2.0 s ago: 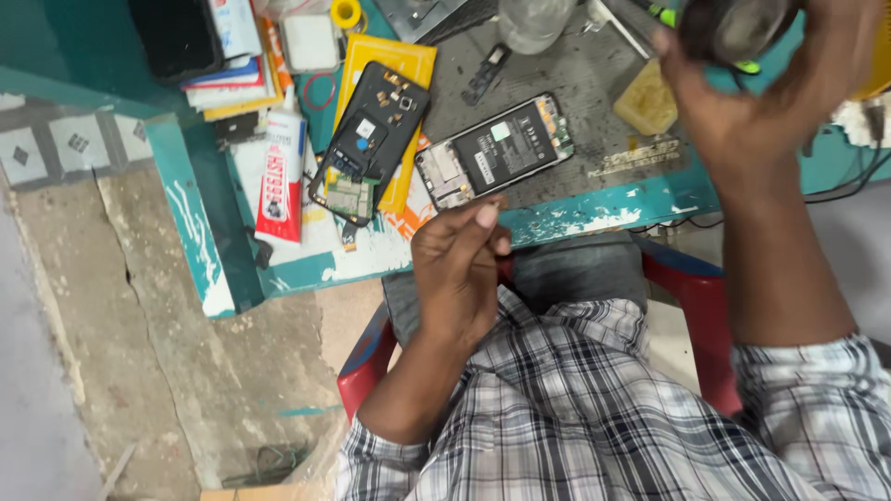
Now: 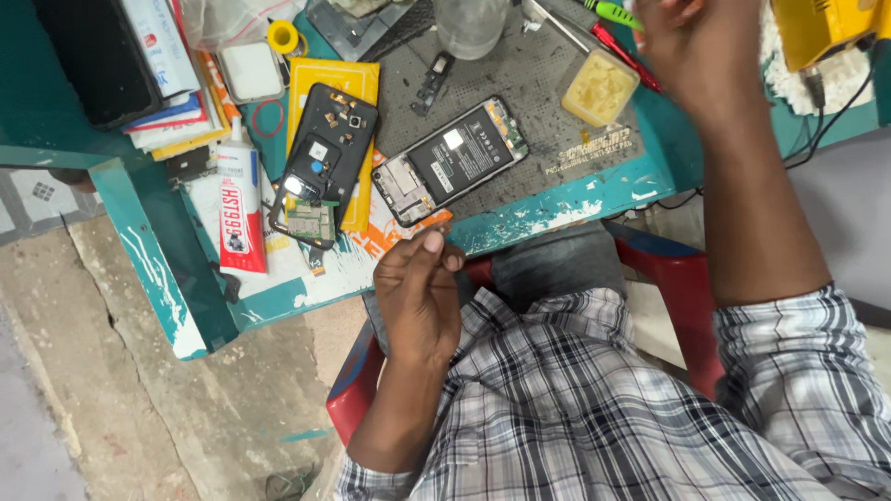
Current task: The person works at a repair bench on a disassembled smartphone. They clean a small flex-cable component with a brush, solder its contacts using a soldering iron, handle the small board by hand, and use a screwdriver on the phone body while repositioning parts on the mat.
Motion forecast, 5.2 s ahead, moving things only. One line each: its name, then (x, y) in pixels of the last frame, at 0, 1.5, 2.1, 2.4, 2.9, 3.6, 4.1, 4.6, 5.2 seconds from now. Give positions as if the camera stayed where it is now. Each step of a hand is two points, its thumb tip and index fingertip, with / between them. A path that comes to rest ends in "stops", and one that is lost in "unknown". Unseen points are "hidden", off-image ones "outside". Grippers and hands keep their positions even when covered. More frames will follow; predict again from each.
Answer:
small flex-cable component: (441, 230) (387, 206) (385, 211) (371, 208) (390, 205) (430, 179) (428, 213) (440, 211) hidden
green and black toothbrush: (614, 13) (469, 238) (479, 232) (462, 234) (472, 225) (628, 119) (658, 53) (650, 50) (657, 47)
left hand: (431, 241)/(434, 238) (377, 225)/(373, 226) (382, 231)/(377, 235) (371, 229)/(364, 234) (384, 223)/(380, 227) (429, 195)/(421, 186) (424, 228)/(416, 225) (437, 224)/(415, 207) (449, 185)/(431, 158)
right hand: (642, 5)/outside (489, 250)/(477, 222) (484, 243)/(473, 217) (476, 251)/(467, 223) (479, 242)/(464, 213) (625, 145)/(634, 120) (674, 79)/(660, 54) (668, 82)/(653, 62) (666, 77)/(656, 52)

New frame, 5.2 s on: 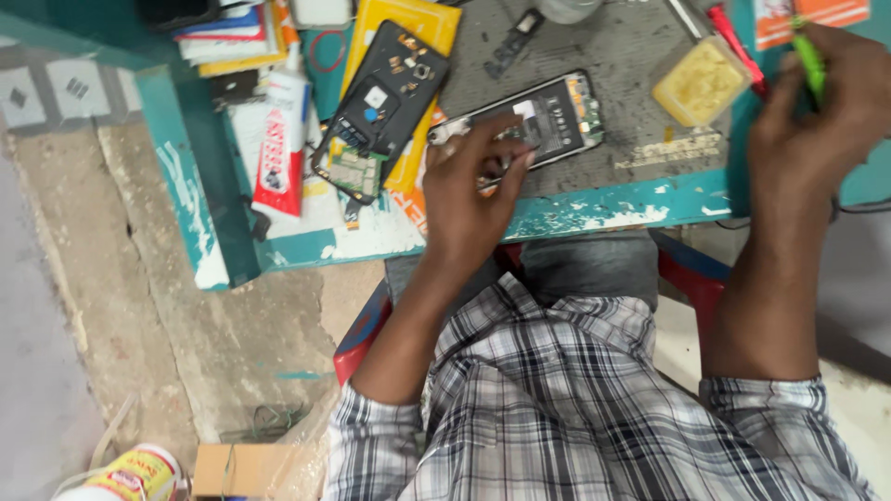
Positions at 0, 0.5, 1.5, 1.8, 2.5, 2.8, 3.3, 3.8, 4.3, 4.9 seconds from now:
small flex-cable component: hidden hidden (499, 172) (425, 208) (380, 219) (398, 221) (435, 226) (466, 223) (492, 220) (491, 223)
green and black toothbrush: (805, 49) (793, 51) (770, 55) stops
thin metal blade: hidden hidden hidden hidden (753, 89) (749, 86) (749, 88) (737, 106) (777, 106) (706, 85)
left hand: (524, 162)/(513, 128) (523, 150)/(524, 118) (492, 182)/(488, 166) (419, 214)/(395, 212) (371, 227)/(363, 221) (393, 226)/(383, 218) (428, 235)/(406, 219) (458, 232)/(435, 217) (484, 230)/(462, 217) (481, 235)/(457, 223)
right hand: (802, 86)/(802, 55) (797, 77)/(796, 63) (812, 149)/(834, 148) (861, 133)/(881, 122) (776, 129)/(780, 104) (771, 119)/(774, 107) (766, 117)/(783, 100) (761, 132)/(772, 126) (773, 129)/(772, 109) (717, 101)/(727, 82)

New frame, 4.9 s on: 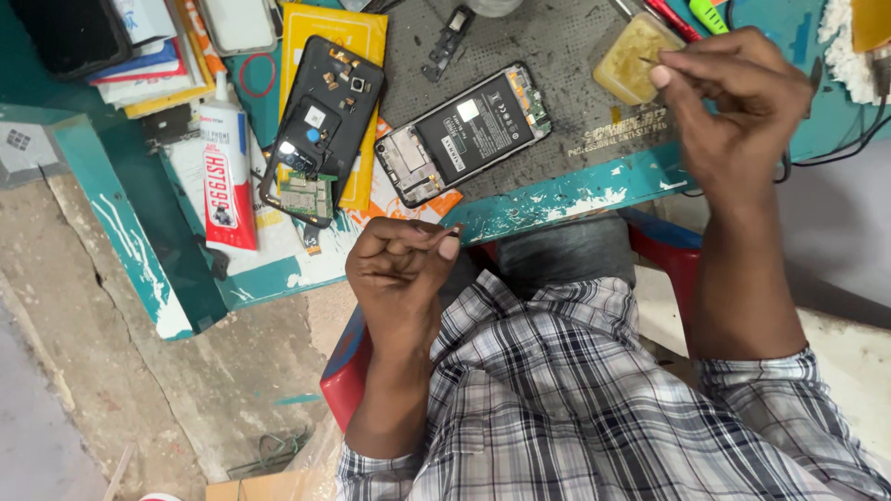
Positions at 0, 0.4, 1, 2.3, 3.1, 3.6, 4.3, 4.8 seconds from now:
small flex-cable component: (457, 231) (461, 228) (463, 228) (506, 242) (504, 246) (508, 246) (510, 244) (502, 244)
thin metal blade: (651, 61) (638, 62) (638, 66) (541, 247) (540, 249) (541, 243) (543, 238) (556, 247)
left hand: (449, 244)/(422, 236) (452, 243)/(425, 233) (455, 243)/(427, 233) (493, 263)/(460, 257) (495, 263)/(460, 262) (497, 267)/(464, 262) (502, 267)/(469, 264) (496, 267)/(462, 268)
right hand: (665, 77)/(672, 56) (651, 65)/(657, 52) (653, 57)/(664, 45) (541, 279)/(556, 275) (543, 282)/(554, 278) (542, 268)/(564, 267) (559, 256)/(572, 246) (541, 273)/(566, 270)

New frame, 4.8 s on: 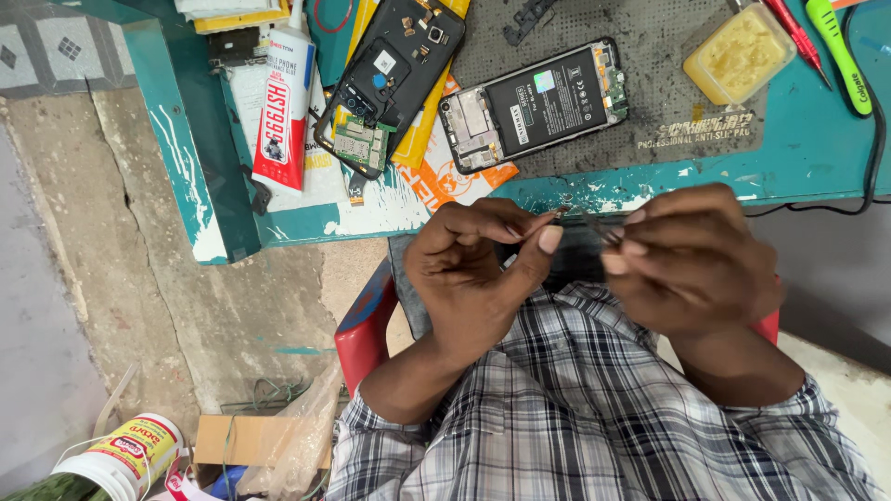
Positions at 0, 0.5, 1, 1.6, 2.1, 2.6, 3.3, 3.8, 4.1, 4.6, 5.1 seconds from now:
small flex-cable component: (558, 216) (561, 218) (564, 215) (568, 215) (566, 219) (532, 220) (502, 219) (491, 228) (513, 217) (493, 202) (448, 212)
thin metal blade: (606, 234) (586, 230) (597, 221) (589, 218) (594, 218) (736, 102) (855, 26) stops
left hand: (546, 239)/(511, 233) (548, 240)/(516, 232) (550, 237)/(515, 229) (555, 237)/(524, 232) (555, 239)/(520, 230) (516, 237)/(483, 231) (489, 229)/(454, 229) (482, 242)/(448, 242) (503, 235)/(474, 229) (485, 218)/(460, 218) (440, 224)/(417, 226)
right hand: (592, 253)/(624, 253) (585, 250)/(594, 253) (606, 233)/(620, 244) (598, 233)/(616, 234) (619, 226)/(630, 213) (749, 124)/(781, 107) outside outside unknown

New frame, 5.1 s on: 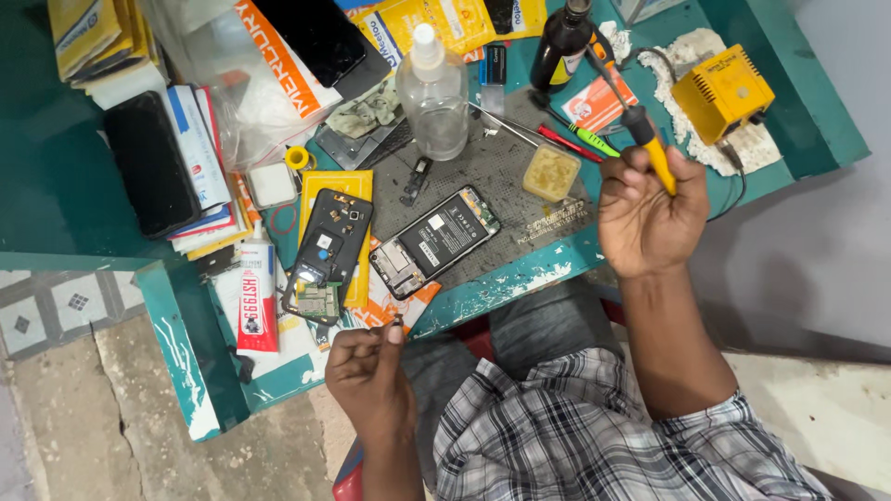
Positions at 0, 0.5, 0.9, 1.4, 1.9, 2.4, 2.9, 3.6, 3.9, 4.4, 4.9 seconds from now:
small flex-cable component: (398, 320) (413, 298) (421, 293) stops
yellow-handled soldering iron: (642, 131) (624, 176) (549, 251) (495, 288) (496, 292) stops
left hand: (395, 332)/(376, 338) (409, 310)/(391, 313) (416, 305)/(397, 309) stops
right hand: (681, 155)/(643, 134) (663, 186)/(642, 174) (570, 259)/(553, 236) (490, 309)/(490, 281) (487, 305)/(495, 285) (486, 306)/(490, 285) (485, 305)/(489, 285) (493, 309)/(502, 289) (490, 306)/(497, 288) stops

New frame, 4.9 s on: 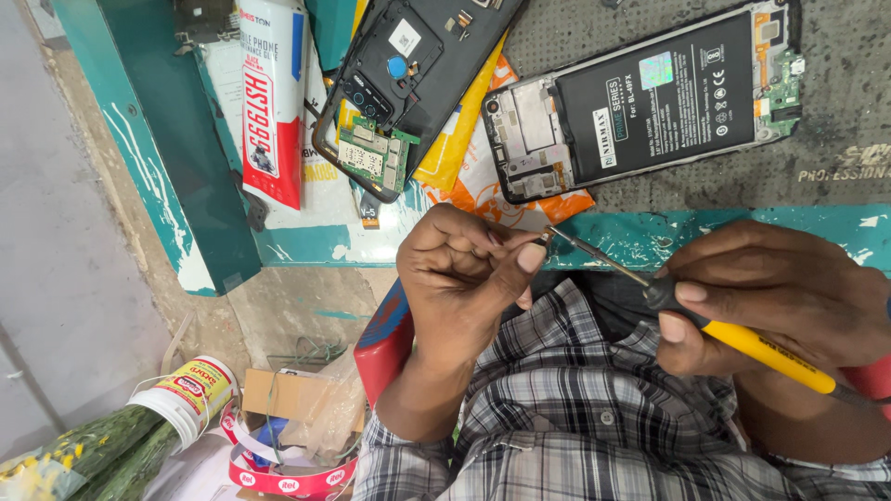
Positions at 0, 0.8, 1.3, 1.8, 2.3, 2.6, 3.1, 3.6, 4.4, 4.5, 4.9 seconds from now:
yellow-handled soldering iron: (681, 306) (729, 295) (704, 300) (678, 311) (675, 318) (674, 317) stops
right hand: (659, 311)/(692, 289) (708, 296)/(713, 252) (690, 325)/(691, 290) (647, 322)/(687, 306) (646, 334)/(684, 308) (644, 334)/(683, 309) (644, 337)/(678, 312) (646, 335)/(678, 309) (646, 333)/(680, 314) (644, 335)/(677, 313) (645, 332)/(665, 309)

